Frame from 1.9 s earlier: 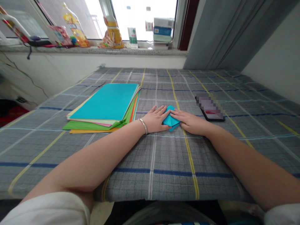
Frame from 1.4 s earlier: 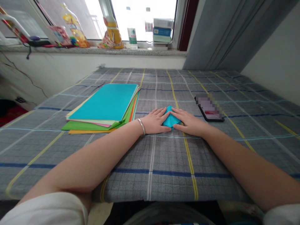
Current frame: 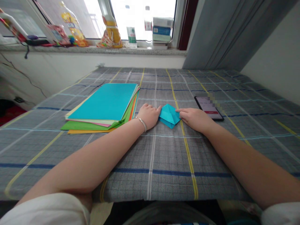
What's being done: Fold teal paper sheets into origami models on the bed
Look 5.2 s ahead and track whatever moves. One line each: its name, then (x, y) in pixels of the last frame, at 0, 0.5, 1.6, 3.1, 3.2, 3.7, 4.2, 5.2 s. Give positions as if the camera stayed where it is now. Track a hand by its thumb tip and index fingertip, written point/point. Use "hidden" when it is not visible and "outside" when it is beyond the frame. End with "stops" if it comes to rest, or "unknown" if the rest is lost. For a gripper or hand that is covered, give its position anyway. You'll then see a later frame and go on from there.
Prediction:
folded teal origami paper: (170, 116) (170, 116) (172, 118) (170, 117) (170, 117) (171, 116) (173, 121) (175, 124)
left hand: (157, 115)/(162, 107) (159, 112)/(163, 108) (174, 120)/(171, 108) (165, 122)/(164, 110) (165, 122)/(163, 110) (167, 112)/(164, 106) (168, 108)/(167, 110) (170, 111)/(169, 113)
right hand: (181, 118)/(179, 119) (180, 119)/(176, 120) (174, 119)/(170, 111) (177, 120)/(173, 111) (178, 119)/(173, 112) (174, 111)/(173, 108) (172, 110)/(172, 109) (175, 106)/(175, 109)

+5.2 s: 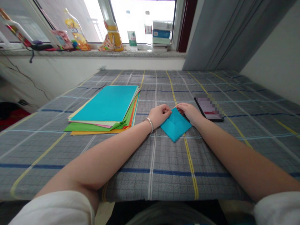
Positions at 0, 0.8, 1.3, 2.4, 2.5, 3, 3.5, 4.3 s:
folded teal origami paper: (176, 125) (172, 121) (173, 124) (170, 122) (170, 122) (170, 122) (172, 124) (173, 122)
left hand: (170, 112)/(169, 114) (166, 109)/(167, 106) (168, 112)/(170, 109) (160, 117)/(161, 117) (160, 117)/(164, 115) (167, 129)/(170, 114) (170, 128)/(172, 122) (170, 122)/(166, 121)
right hand: (175, 107)/(176, 110) (176, 113)/(176, 115) (178, 114)/(172, 112) (181, 123)/(174, 123) (178, 128)/(173, 124) (175, 133)/(172, 130) (178, 124)/(178, 127) (174, 117)/(173, 120)

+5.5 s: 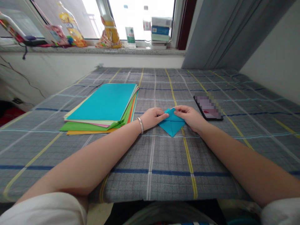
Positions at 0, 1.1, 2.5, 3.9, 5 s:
left hand: (169, 115)/(160, 121) (168, 112)/(164, 116) (170, 121)/(165, 120) (158, 119)/(154, 121) (154, 118)/(151, 119)
right hand: (172, 112)/(171, 112) (183, 123)/(187, 125) (172, 121)/(174, 123) (173, 115)/(176, 118) (173, 114)/(176, 116)

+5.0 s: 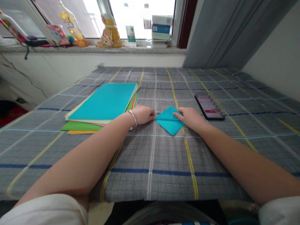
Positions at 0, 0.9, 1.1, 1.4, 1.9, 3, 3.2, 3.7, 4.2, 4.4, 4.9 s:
left hand: (155, 117)/(152, 118) (173, 118)/(176, 109) (173, 118)/(176, 110) (173, 117)/(176, 110) (173, 116)/(175, 109) (167, 116)/(167, 108) (165, 116)/(165, 110) (155, 117)/(150, 120) (167, 115)/(169, 109) (170, 119)/(173, 111) (171, 115)/(172, 109)
right hand: (174, 113)/(177, 115) (176, 114)/(182, 119) (181, 117)/(188, 122) (183, 119)/(191, 123) (185, 120)/(188, 123) (172, 119)/(171, 113) stops

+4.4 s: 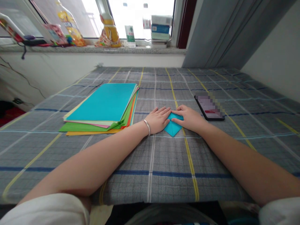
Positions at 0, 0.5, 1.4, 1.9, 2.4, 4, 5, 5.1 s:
left hand: (170, 120)/(173, 112) (171, 115)/(172, 109) (172, 117)/(173, 109) (174, 119)/(173, 109) (172, 118)/(172, 108) (163, 116)/(162, 113) (158, 114)/(155, 117) (159, 114)/(155, 117)
right hand: (172, 119)/(171, 113) (173, 119)/(171, 113) (173, 118)/(171, 113) (173, 119)/(173, 112) (178, 121)/(173, 112) unknown

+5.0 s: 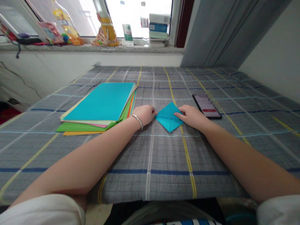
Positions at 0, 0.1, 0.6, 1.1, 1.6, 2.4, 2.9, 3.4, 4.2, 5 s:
left hand: (156, 113)/(153, 116) (157, 113)/(153, 116) (155, 113)/(153, 111) (159, 110)/(157, 111) (167, 116)/(163, 107) (171, 117)/(168, 112) (170, 117)/(167, 110) (169, 117)/(166, 109) (167, 114)/(164, 106) (165, 114)/(166, 107)
right hand: (174, 115)/(178, 118) (174, 114)/(178, 117) (175, 115)/(172, 108) (175, 115)/(175, 111) (174, 114)/(174, 112) (172, 118)/(172, 111) (174, 118)/(175, 108) (180, 117)/(179, 109) (181, 109)/(181, 107) (174, 108)/(179, 111)

